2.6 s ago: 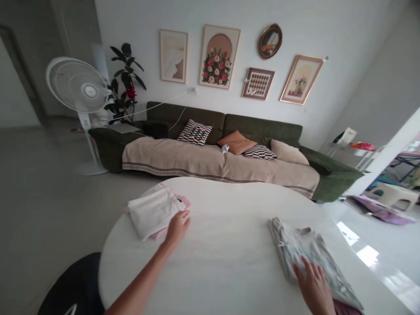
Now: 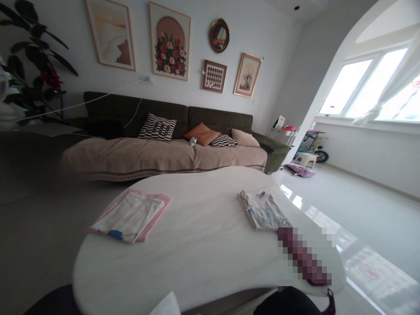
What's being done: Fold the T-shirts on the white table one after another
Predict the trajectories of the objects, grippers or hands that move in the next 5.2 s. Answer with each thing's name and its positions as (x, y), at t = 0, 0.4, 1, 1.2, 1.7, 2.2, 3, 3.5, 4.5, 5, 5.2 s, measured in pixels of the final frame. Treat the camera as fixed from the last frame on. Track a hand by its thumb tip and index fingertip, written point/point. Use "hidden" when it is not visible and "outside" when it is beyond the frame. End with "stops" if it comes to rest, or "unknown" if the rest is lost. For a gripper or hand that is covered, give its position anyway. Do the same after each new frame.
white jersey T-shirt with navy number 7: hidden (208, 255) (209, 236) (208, 236) (208, 236) (204, 235) stops

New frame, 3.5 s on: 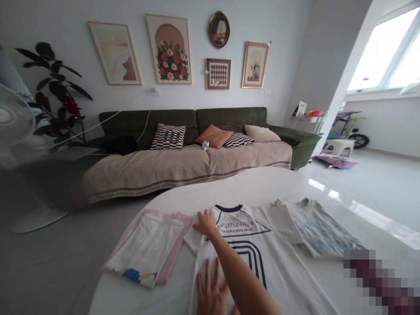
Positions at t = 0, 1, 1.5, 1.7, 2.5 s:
left hand: (228, 299)/(231, 269) (233, 302)/(228, 268) stops
right hand: (197, 219)/(200, 214) (207, 220)/(210, 210) (225, 222)/(231, 212) (226, 220)/(231, 208) (275, 284)/(274, 260)

